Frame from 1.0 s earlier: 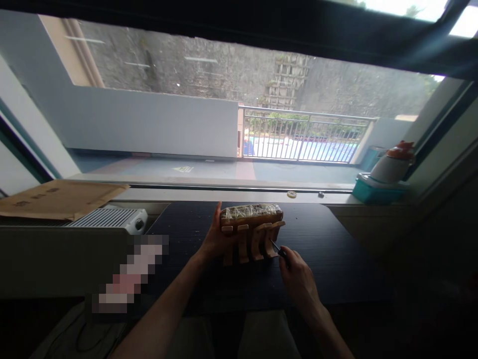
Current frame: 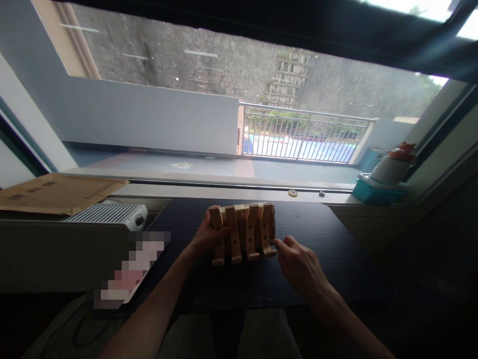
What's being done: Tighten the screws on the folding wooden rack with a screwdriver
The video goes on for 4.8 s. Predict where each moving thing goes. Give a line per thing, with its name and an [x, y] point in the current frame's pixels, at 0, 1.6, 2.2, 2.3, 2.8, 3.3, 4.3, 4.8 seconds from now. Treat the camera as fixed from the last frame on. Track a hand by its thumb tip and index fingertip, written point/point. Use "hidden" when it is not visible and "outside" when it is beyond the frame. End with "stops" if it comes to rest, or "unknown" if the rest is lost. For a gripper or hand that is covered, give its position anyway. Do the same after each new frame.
black-handled screwdriver: [279, 245] [279, 232] [261, 256] [253, 262] [285, 254] [282, 243] stops
right hand: [282, 249]/[274, 245] [285, 240]/[274, 234] [265, 261]/[257, 248] [255, 267]/[246, 254] [286, 259]/[279, 246] [283, 244]/[275, 240] [282, 244]/[275, 247] [285, 248]/[276, 243]

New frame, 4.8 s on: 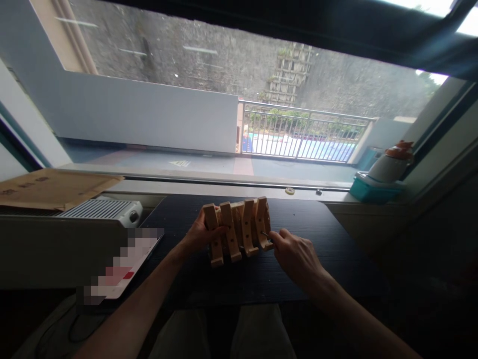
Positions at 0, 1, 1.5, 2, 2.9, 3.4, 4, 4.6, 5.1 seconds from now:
wooden rack with four hooks: [238, 230] [237, 229] [241, 239] [243, 241] [246, 245] [247, 246] [247, 245] [246, 245] [238, 240]
black-handled screwdriver: [275, 238] [274, 236] [278, 249] [278, 253] [276, 252] [275, 252] [275, 253] [277, 253] [277, 246]
left hand: [227, 229]/[218, 210] [228, 228]/[218, 210] [219, 246]/[220, 206] unknown
right hand: [278, 245]/[270, 240] [276, 237]/[271, 242] [279, 251]/[273, 248] [283, 258]/[275, 254] [278, 256]/[271, 254] [279, 258]/[270, 252] [278, 257]/[271, 246] [275, 255]/[270, 248] [284, 252]/[272, 244]

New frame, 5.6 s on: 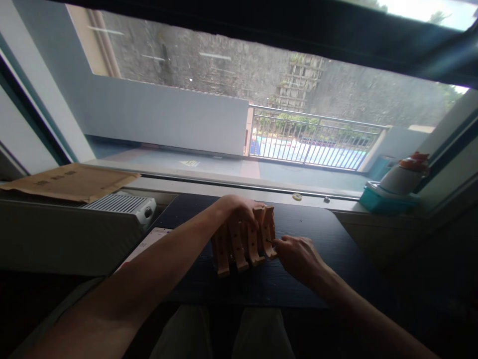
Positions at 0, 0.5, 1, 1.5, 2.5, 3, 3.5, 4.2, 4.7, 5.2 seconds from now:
right hand: [283, 248]/[277, 253] [288, 250]/[276, 248] [281, 244]/[276, 242] [286, 247]/[279, 254] [287, 244]/[281, 248] [286, 242]/[281, 243] [287, 248]/[279, 250] [283, 246]/[277, 244] [282, 252]/[278, 247] [287, 249]/[276, 249]

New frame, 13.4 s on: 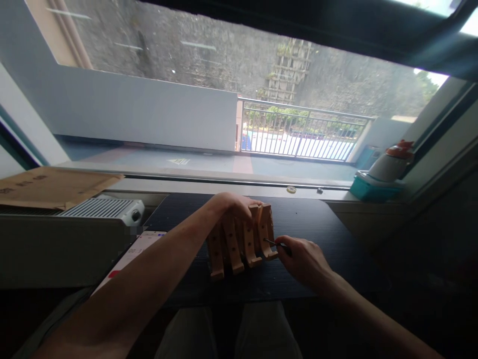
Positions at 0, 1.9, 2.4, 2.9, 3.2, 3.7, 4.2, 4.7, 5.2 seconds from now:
wooden rack with four hooks: [240, 240] [240, 231] stops
black-handled screwdriver: [279, 245] [275, 236] [272, 234] [276, 234] [273, 233] stops
right hand: [281, 247]/[275, 244] [275, 239]/[272, 243] [283, 240]/[274, 245] [275, 234]/[274, 235] [283, 238]/[276, 244] [274, 233]/[273, 234] [280, 238]/[273, 241] stops

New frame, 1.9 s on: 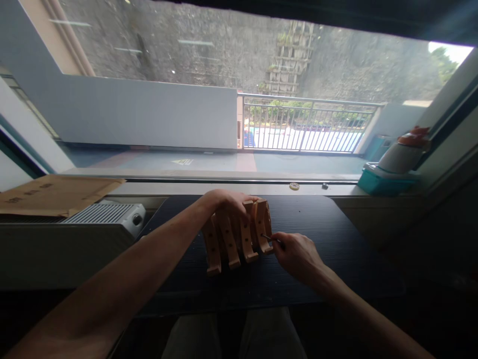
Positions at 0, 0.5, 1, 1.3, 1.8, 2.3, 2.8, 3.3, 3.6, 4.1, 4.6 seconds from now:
right hand: [275, 242]/[272, 246] [283, 244]/[274, 249] [274, 238]/[274, 238] [283, 242]/[275, 249] [274, 237]/[272, 238] [279, 241]/[273, 245] [276, 241]/[271, 239] [276, 239]/[271, 242] [276, 236]/[273, 235] [279, 238]/[273, 244] [282, 238]/[274, 238]

